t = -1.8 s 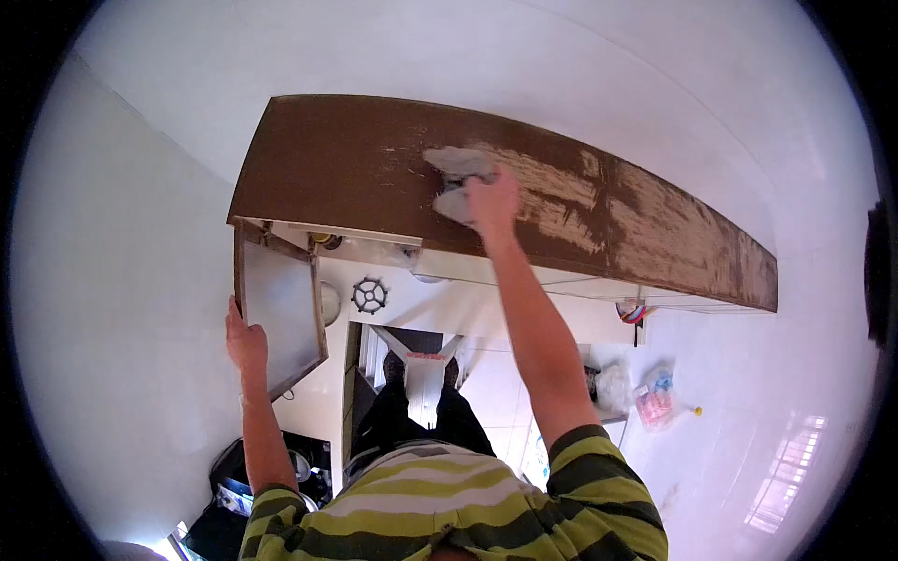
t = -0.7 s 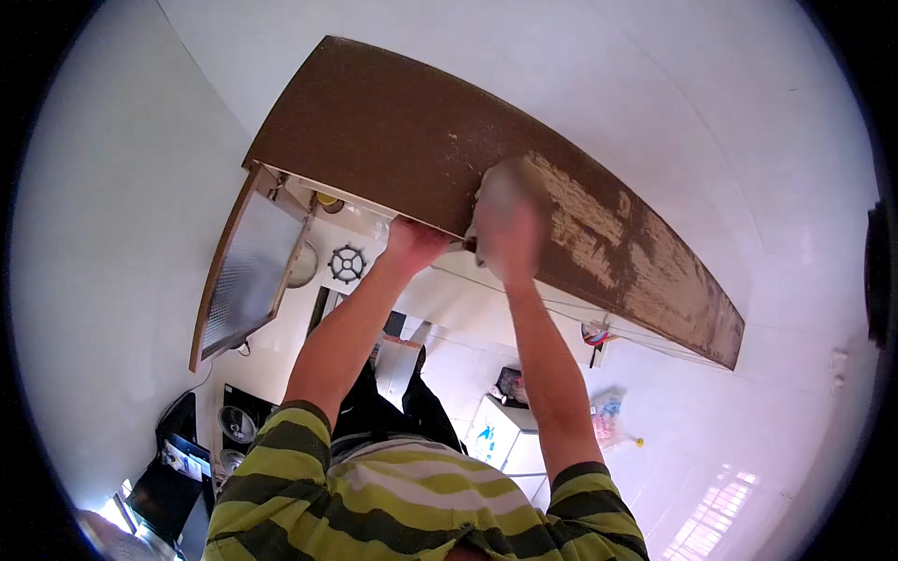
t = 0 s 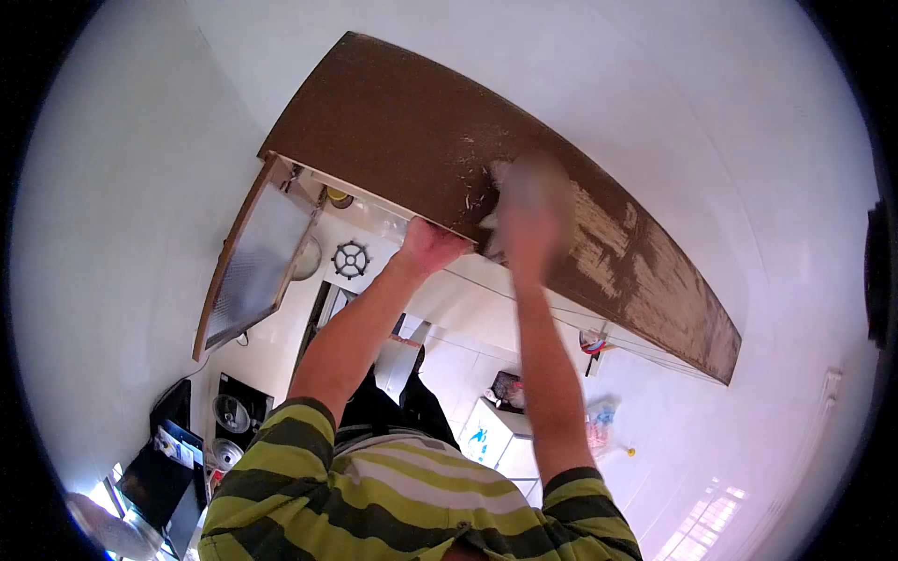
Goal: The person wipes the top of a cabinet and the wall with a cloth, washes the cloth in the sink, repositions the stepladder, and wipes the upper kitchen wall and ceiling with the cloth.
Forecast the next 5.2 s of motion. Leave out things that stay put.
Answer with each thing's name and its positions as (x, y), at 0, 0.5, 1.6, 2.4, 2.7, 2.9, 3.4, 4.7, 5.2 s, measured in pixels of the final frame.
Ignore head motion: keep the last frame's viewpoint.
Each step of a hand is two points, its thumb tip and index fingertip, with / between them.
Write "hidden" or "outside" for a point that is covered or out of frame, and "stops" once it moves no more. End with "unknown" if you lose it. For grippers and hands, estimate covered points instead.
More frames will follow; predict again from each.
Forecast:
grey cleaning cloth: (505, 203) (469, 201) (535, 159) (495, 114) (447, 177) (454, 150) (465, 193) (439, 204) (422, 204)
small bits of debris: (473, 171) (473, 171) (473, 171) (473, 171) (473, 171) (473, 171) (473, 171) (414, 239) (394, 232)
left hand: (444, 189)/(474, 186) (433, 194)/(460, 188) (433, 197)/(458, 192) (421, 198)/(451, 196) (420, 197)/(451, 200) (426, 197)/(457, 203) (430, 198)/(460, 204) (414, 197)/(436, 195) (401, 196)/(426, 195)
right hand: (501, 198)/(524, 192) (458, 213)/(483, 199) (536, 165)/(551, 153) (497, 128)/(506, 105) (465, 177)/(458, 148) (470, 162)/(466, 138) (485, 198)/(487, 171) (456, 198)/(452, 176) (433, 195)/(431, 174)

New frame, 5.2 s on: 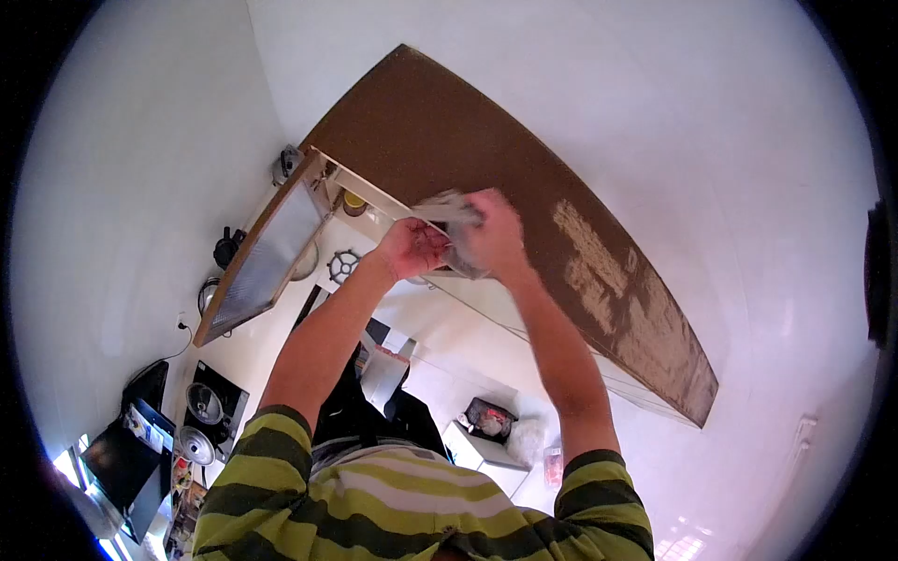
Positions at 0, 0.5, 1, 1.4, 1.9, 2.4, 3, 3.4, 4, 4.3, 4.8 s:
grey cleaning cloth: (455, 224) (420, 193) (385, 165) (393, 65) (401, 161) (426, 161) (451, 200) (493, 212) (603, 237) (505, 174) (488, 409)
small bits of debris: (420, 247) (369, 230) (321, 219) (291, 204) (304, 211) (339, 227) (355, 267) (412, 281) (377, 317) (346, 338) (168, 327)
left hand: (430, 213)/(455, 216) (406, 198)/(434, 203) (381, 192)/(408, 192) (358, 175)/(387, 173) (359, 181)/(387, 178) (380, 193)/(404, 192) (397, 207)/(414, 208) (413, 222)/(437, 220) (361, 249)/(392, 240) (320, 272)/(348, 260) (163, 272)/(176, 240)
right hand: (467, 217)/(467, 198) (447, 196)/(447, 175) (409, 172)/(399, 152) (402, 60)/(403, 44) (419, 147)/(395, 135) (449, 157)/(446, 131) (474, 190)/(480, 164) (507, 212)/(506, 192) (602, 226)/(616, 229) (495, 200)/(503, 180) (490, 415)/(494, 404)

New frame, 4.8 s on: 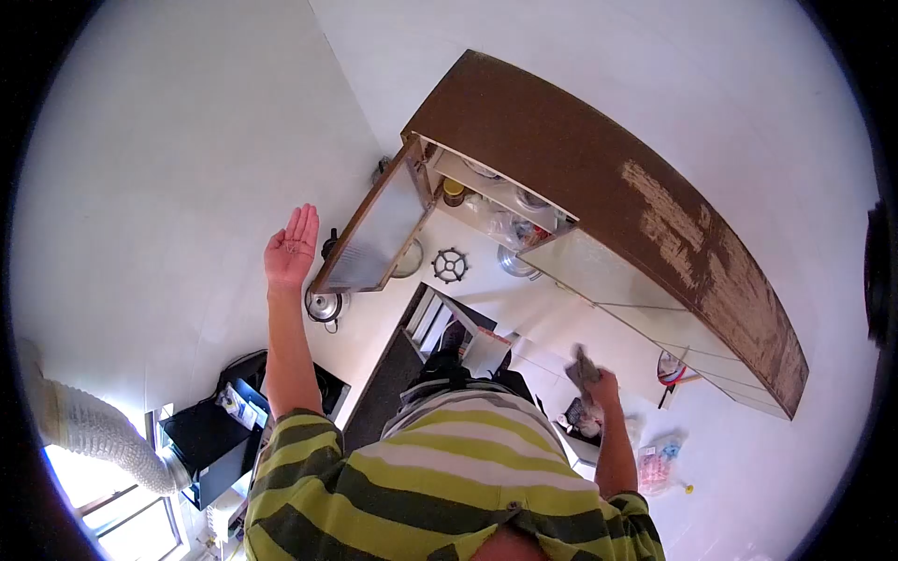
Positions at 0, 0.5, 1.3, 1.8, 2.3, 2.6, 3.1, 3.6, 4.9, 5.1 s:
grey cleaning cloth: (582, 374) (583, 421) (586, 370) (638, 291) (626, 249) (680, 272) (678, 253) (689, 255) (671, 241) (667, 242)
wood-framed glass cabinet door: (377, 224) (402, 235) (467, 216) stops
small bits of debris: (290, 252) (348, 279) (410, 370) (415, 387) (416, 354) (394, 343) (362, 319) (354, 309) (447, 365) (446, 377)
left hand: (285, 227)/(297, 204) (341, 256)/(353, 234) (399, 343)/(421, 331) (403, 362)/(422, 350) (411, 329)/(434, 324) (388, 320)/(408, 312) (356, 301)/(375, 294) (345, 294)/(359, 284) (433, 353)/(439, 337) (432, 368)/(435, 349)
right hand: (584, 381)/(588, 371) (587, 422)/(593, 413) (593, 374)/(600, 356) (651, 301)/(661, 277) (644, 277)/(638, 263) (693, 262)/(696, 241) (683, 248)/(690, 231) (687, 246)/(696, 234) (682, 240)/(686, 222) (679, 242)/(685, 224)

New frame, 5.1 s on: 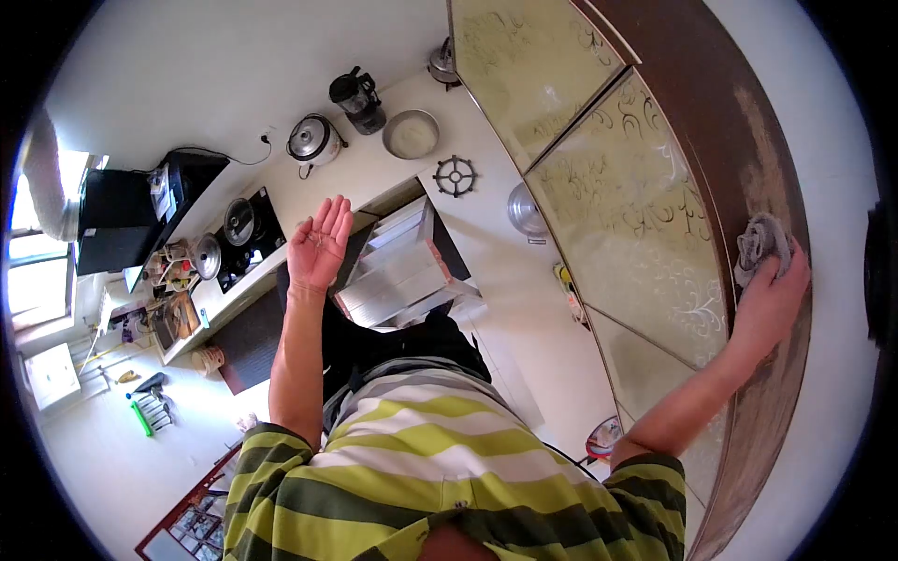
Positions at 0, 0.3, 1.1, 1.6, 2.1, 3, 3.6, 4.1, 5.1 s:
grey cleaning cloth: (761, 247) (758, 247) (779, 253) (392, 235) (385, 261) (380, 263) (377, 267) (434, 290) (416, 338)
small bits of debris: (319, 243) (317, 253) (292, 298) (338, 253) (322, 266) (330, 319) (354, 347) (354, 335) (318, 399)
left hand: (308, 217)/(328, 194) (307, 229)/(325, 207) (283, 280)/(291, 261) (332, 236)/(342, 222) (313, 254)/(317, 239) (320, 311)/(317, 299) (343, 342)/(339, 331) (345, 326)/(348, 315) (309, 397)/(306, 390)
right hand: (781, 255)/(796, 237) (777, 256)/(793, 237) (791, 257)/(810, 251) (414, 253)/(409, 238) (391, 271)/(382, 259) (388, 267)/(384, 257) (388, 269)/(379, 263) (443, 305)/(450, 296) (408, 325)/(416, 321)

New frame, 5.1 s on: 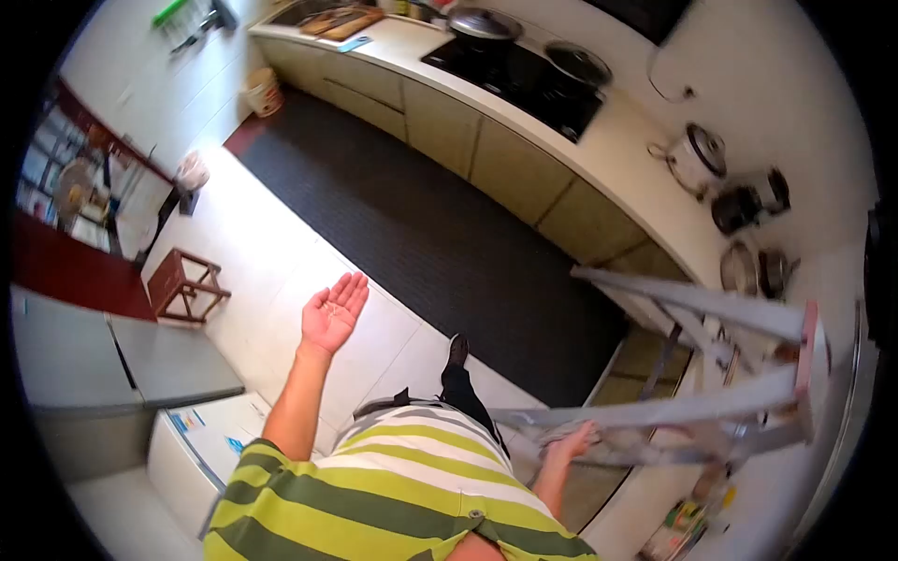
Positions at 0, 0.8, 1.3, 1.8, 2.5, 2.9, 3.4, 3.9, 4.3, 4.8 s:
grey cleaning cloth: (564, 438) (458, 249) (366, 178) (266, 117) (226, 125) (216, 112) (195, 87) (145, 136) stops
small bits of debris: (334, 313) (229, 240) (177, 183) (141, 179) (131, 153) (152, 148) hidden hidden hidden hidden
left hand: (328, 286)/(346, 270) (217, 230)/(223, 211) (171, 178)/(176, 164) (134, 179)/(137, 172) (127, 149)/(133, 143) (147, 147)/(154, 143) (149, 161)/(161, 154) (140, 151)/(152, 147) (139, 151)/(151, 147) (139, 140)/(146, 137)
right hand: (592, 417)/(590, 419) (451, 247)/(465, 246) (358, 176)/(374, 175) (257, 117)/(268, 114) (222, 123)/(231, 120) (213, 110)/(221, 108) (193, 88)/(198, 85) (143, 134)/(148, 135) stops

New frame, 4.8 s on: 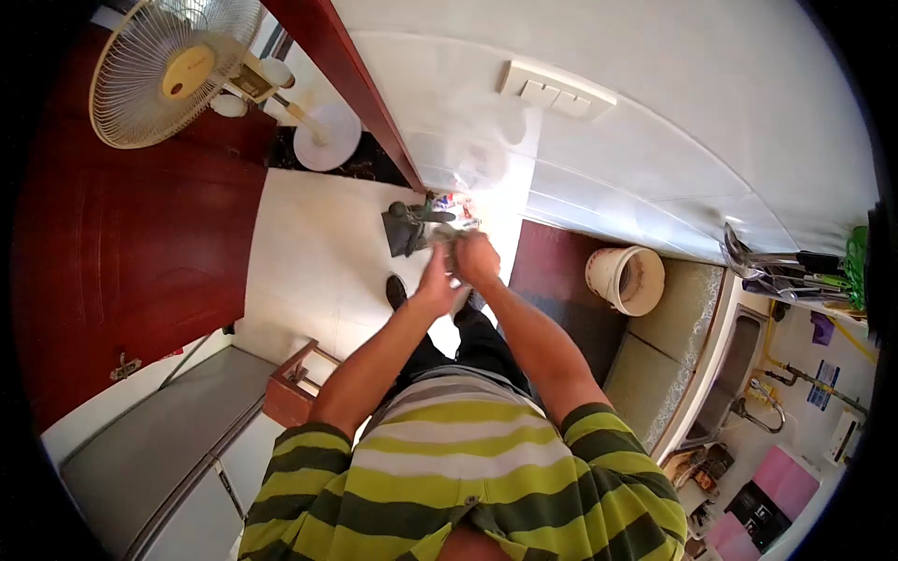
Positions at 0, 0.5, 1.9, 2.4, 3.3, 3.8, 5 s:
grey cleaning cloth: (449, 245) (479, 237) (464, 461) (520, 455) (583, 465) (719, 405) (735, 354)
left hand: (434, 238)/(457, 240) (431, 244)/(449, 244) (357, 250)/(355, 255) (463, 308)/(460, 302) (676, 321)/(677, 325) (655, 296)/(651, 300) (736, 338)/(735, 337)
right hand: (454, 241)/(464, 240) (469, 239)/(478, 230) (481, 453)/(473, 454) (538, 457)/(528, 455) (584, 468)/(569, 466) (728, 411)/(726, 409) (721, 400)/(721, 404)

